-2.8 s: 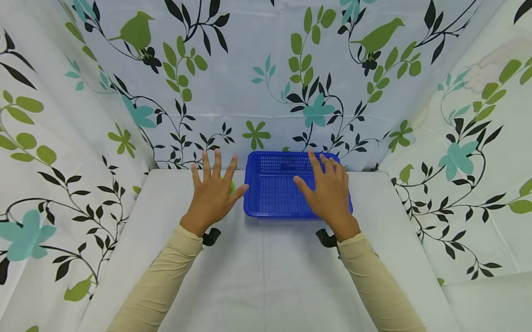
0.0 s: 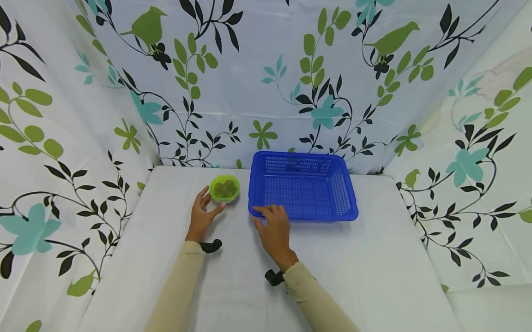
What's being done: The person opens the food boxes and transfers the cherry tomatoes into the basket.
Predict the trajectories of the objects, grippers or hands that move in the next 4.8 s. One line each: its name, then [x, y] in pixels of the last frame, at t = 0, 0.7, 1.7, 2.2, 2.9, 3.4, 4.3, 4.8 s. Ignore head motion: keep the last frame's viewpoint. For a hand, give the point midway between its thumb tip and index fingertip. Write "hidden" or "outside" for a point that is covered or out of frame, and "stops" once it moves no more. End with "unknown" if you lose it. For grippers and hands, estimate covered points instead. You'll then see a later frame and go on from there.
blue plastic basket: [302, 187] [302, 187] [302, 187] [302, 187] [301, 187] [304, 187] [313, 186] [319, 186]
left hand: [213, 195] [219, 194] [247, 199] [251, 200] [253, 202] [256, 201] [266, 200] [271, 200]
right hand: [249, 212] [267, 209] [310, 203] [325, 203] [332, 207] [337, 206] [348, 206] [354, 207]

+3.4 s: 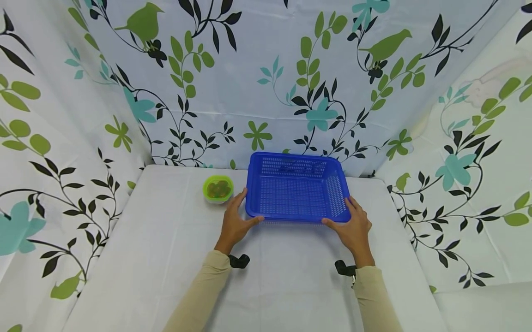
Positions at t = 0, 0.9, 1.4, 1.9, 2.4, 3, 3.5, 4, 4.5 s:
blue plastic basket: [298, 188] [307, 187] [313, 188] [318, 188] [322, 188] stops
left hand: [250, 202] [260, 201] [265, 201] [270, 202] [276, 202] [279, 199] [259, 189] [229, 186] [212, 190]
right hand: [330, 208] [341, 208] [347, 208] [351, 208] [357, 208] [361, 209] [353, 201] [334, 192] [318, 190]

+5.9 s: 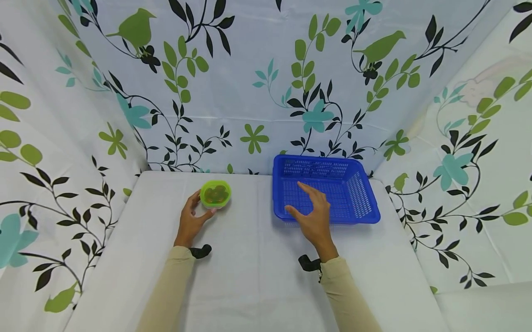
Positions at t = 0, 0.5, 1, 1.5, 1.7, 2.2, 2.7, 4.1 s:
right hand: [287, 194] [262, 191] [242, 192] [230, 197] [228, 200] stops

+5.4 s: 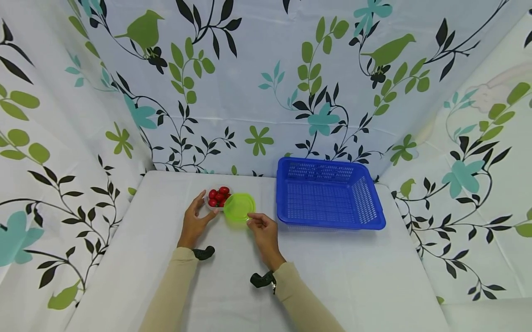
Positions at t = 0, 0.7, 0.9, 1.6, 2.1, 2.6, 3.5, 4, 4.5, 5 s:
round green lid: [239, 208] [244, 217] [245, 218] [243, 221] stops
right hand: [243, 218] [247, 226] [248, 227] [246, 229] [245, 231] [241, 225] [232, 205] [227, 198] [221, 193] [217, 193]

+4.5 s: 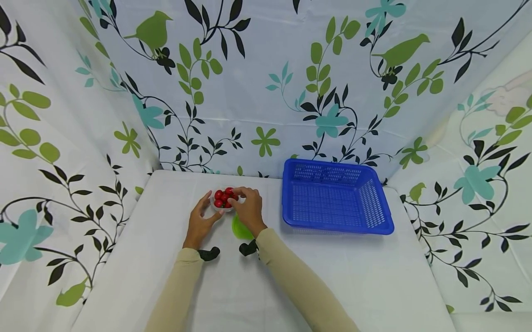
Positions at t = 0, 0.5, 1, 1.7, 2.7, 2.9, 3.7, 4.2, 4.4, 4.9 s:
red cherry tomato: [229, 191] [229, 191] [229, 193] [228, 193] [228, 192] [228, 190] [233, 183] [234, 182] [236, 180] [247, 176]
right hand: [227, 194] [223, 193] [220, 195] [220, 193] [220, 190] [221, 188] [227, 182] [230, 180] [232, 179] [242, 175]

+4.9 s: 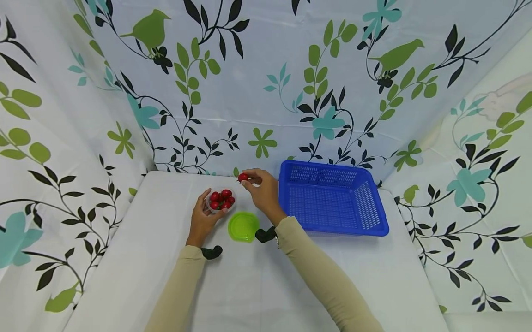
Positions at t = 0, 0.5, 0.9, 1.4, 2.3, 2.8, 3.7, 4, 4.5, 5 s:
red cherry tomato: [244, 177] [258, 175] [270, 175] [284, 180] [296, 186] [297, 192] [299, 198] stops
right hand: [239, 176] [253, 174] [265, 175] [280, 179] [293, 186] [293, 191] [295, 197] [295, 197] [299, 194] [291, 179]

